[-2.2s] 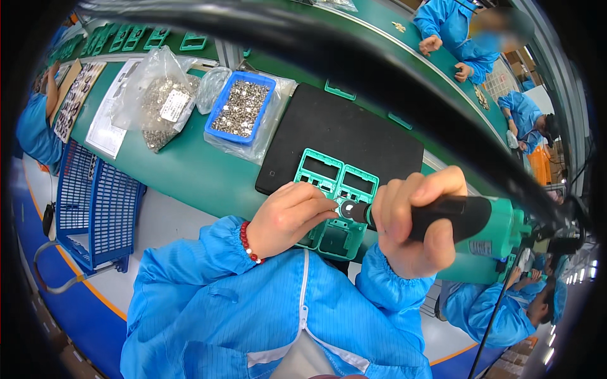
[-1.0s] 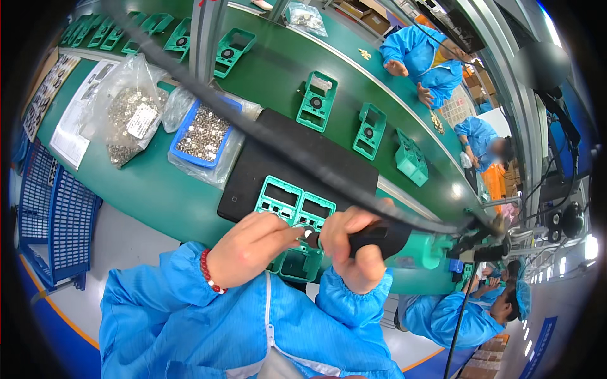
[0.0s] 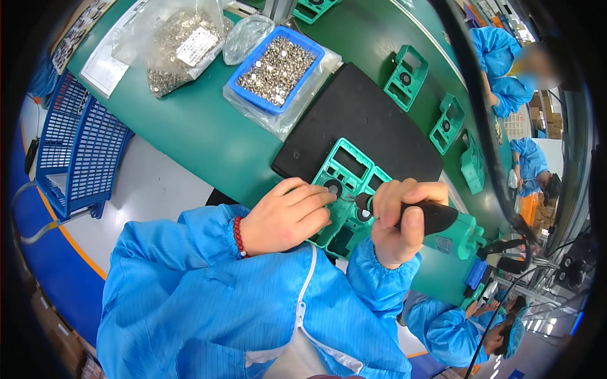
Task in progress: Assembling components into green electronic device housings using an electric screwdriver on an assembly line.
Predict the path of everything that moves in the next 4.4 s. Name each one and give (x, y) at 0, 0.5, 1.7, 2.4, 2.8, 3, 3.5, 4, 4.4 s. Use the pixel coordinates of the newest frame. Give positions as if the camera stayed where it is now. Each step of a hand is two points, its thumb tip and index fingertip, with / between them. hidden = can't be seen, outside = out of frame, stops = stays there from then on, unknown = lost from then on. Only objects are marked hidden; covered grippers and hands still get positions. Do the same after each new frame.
green and black electric screwdriver: (436, 223) (424, 206) (439, 256) (429, 270) (423, 256) (432, 262) (421, 259) (428, 264) (438, 272)
left hand: (325, 224)/(323, 216) (322, 223)/(322, 214) (332, 221)/(329, 209) (342, 234)/(335, 220) (335, 222)/(335, 215) (336, 220)/(342, 213) (326, 215)/(334, 210) (332, 225)/(348, 218) (339, 228)/(353, 218)
right hand: (416, 215)/(411, 195) (401, 193)/(399, 182) (421, 257)/(413, 225) (404, 278)/(407, 242) (400, 259)/(400, 231) (407, 262)/(407, 233) (375, 257)/(391, 237) (382, 260)/(398, 242) (396, 270)/(411, 247)

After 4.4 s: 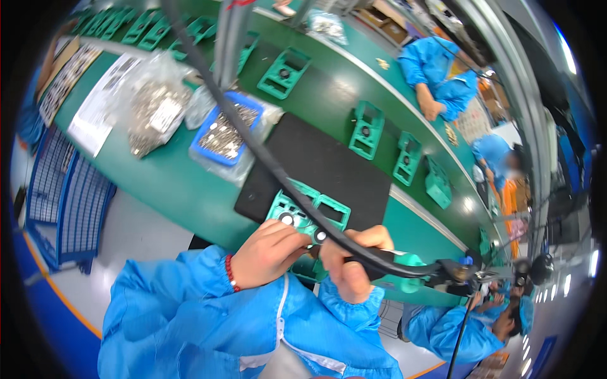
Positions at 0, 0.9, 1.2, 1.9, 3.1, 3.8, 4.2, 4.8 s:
green and black electric screwdriver: (382, 264) (374, 265) (374, 262) (358, 249) (337, 218) (334, 210) (336, 232) (322, 237)
left hand: (301, 253)/(309, 241) (296, 254)/(311, 235) (300, 253)/(313, 227) (233, 128)/(229, 122) (271, 230)/(276, 221) (283, 239)/(277, 233) (283, 238)/(274, 228) (280, 244)/(270, 231)
right hand: (341, 268)/(352, 249) (355, 281)/(361, 246) (351, 273)/(355, 242) (336, 245)/(340, 227) (320, 220)/(320, 207) (315, 206)/(316, 198) (326, 238)/(322, 213) (311, 251)/(309, 221)

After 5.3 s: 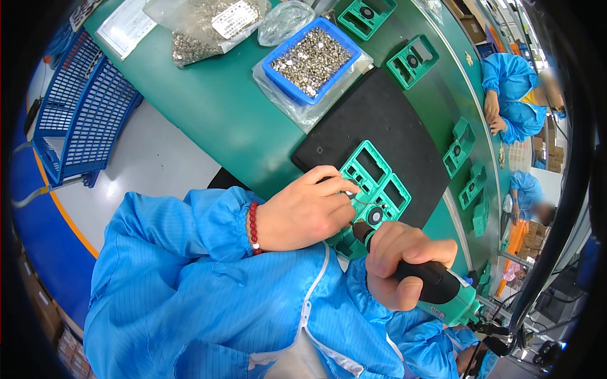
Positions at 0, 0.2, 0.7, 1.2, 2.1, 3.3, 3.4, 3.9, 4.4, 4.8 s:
green and black electric screwdriver: (429, 281) (429, 281) (429, 277) (426, 278) (430, 278) (434, 275) (434, 273) (443, 239) (418, 193) (415, 185)
left hand: (343, 227)/(343, 216) (343, 226)/(342, 215) (338, 225)/(345, 214) (332, 224)/(338, 213) (335, 225)/(349, 212) (333, 219)/(365, 189) (337, 218)/(369, 188) (296, 65)/(300, 57) (320, 67)/(316, 61) (315, 200)/(315, 190)
right hand: (387, 293)/(417, 256) (385, 292)/(417, 256) (408, 287)/(413, 247) (403, 291)/(411, 249) (375, 288)/(414, 249) (386, 282)/(419, 243) (380, 283)/(414, 243) (426, 236)/(427, 200) (395, 182)/(406, 167) (394, 174)/(393, 160)

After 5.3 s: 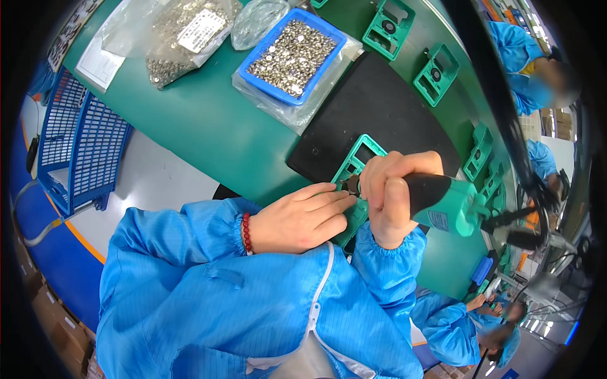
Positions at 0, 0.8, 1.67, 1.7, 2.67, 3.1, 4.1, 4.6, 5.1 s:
green and black electric screwdriver: (424, 196) (475, 279) (460, 305) (461, 303) (446, 235) (435, 227) (460, 271) (454, 263) (461, 267)
left hand: (331, 229)/(337, 220) (355, 225)/(357, 217) (359, 244)/(370, 233) (359, 244)/(371, 231) (351, 263)/(351, 236) (352, 264)/(361, 235) (299, 62)/(293, 55) (303, 53)/(287, 52) (357, 208)/(365, 203)
right hand: (382, 180)/(391, 172) (474, 320)/(478, 223) (406, 321)/(447, 277) (407, 319)/(448, 274) (423, 212)/(429, 209) (401, 204)/(422, 200) (453, 252)/(454, 246) (437, 245)/(446, 238) (440, 256)/(454, 249)

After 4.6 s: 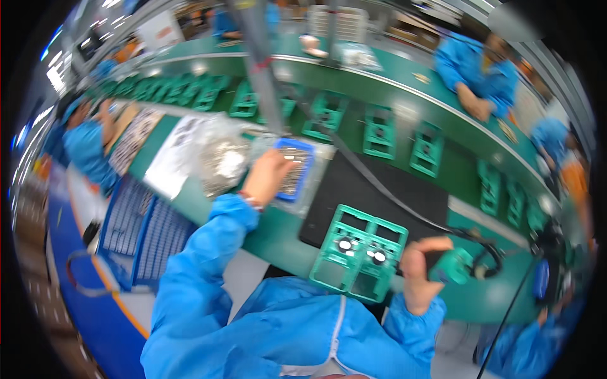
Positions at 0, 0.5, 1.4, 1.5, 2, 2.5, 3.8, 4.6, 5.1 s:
green and black electric screwdriver: (439, 263) (428, 258) (391, 266) (393, 269) (428, 274) (423, 276) (425, 245) (425, 241) (441, 270)
left hand: (294, 166)/(285, 168) (346, 251)/(352, 247) (366, 271)/(374, 260) (361, 272)/(372, 262) (366, 272)/(370, 265) (364, 279)/(361, 270) (364, 279)/(366, 272) stops
right hand: (410, 253)/(421, 246) (391, 250)/(407, 243) (354, 275)/(377, 255) (356, 277)/(380, 261) (378, 269)/(397, 251) (380, 271)/(396, 253) (400, 231)/(409, 229) (388, 233)/(401, 228) (413, 262)/(419, 252)

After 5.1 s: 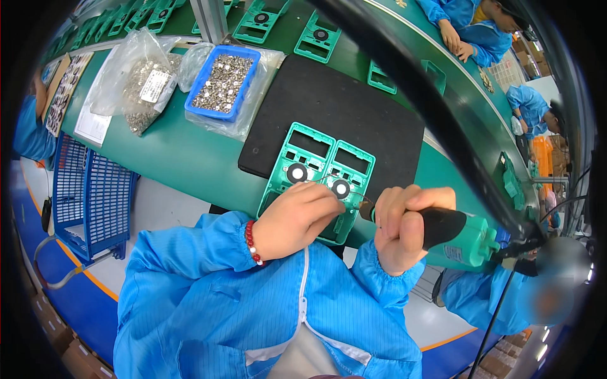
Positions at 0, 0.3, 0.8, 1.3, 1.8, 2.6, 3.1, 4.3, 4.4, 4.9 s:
green and black electric screwdriver: (440, 228) (443, 248) (430, 252) (425, 234) (408, 205) (399, 207) (468, 203) stops
green plastic device housing: (297, 173) (297, 173) (297, 173) (297, 173) (297, 173) (297, 173) (297, 173) (477, 130) (476, 124) (449, 114)
green plastic device housing: (340, 189) (340, 189) (340, 189) (340, 189) (340, 189) (340, 189) (340, 189) (489, 149) (488, 140) (475, 135)
left hand: (329, 216)/(340, 210) (333, 216)/(336, 203) (334, 221)/(333, 207) (329, 222)/(339, 196) (327, 235)/(329, 207) (331, 235)/(330, 216) (301, 250)/(302, 242) (272, 180)/(275, 170) (273, 180)/(277, 171) (277, 180)/(281, 168)
right hand: (412, 217)/(416, 201) (403, 245)/(420, 216) (377, 256)/(409, 224) (402, 225)/(410, 207) (379, 190)/(388, 183) (369, 185)/(384, 180) (443, 233)/(448, 205) (461, 153)/(467, 151) (462, 145)/(468, 142) (459, 115)/(462, 101)

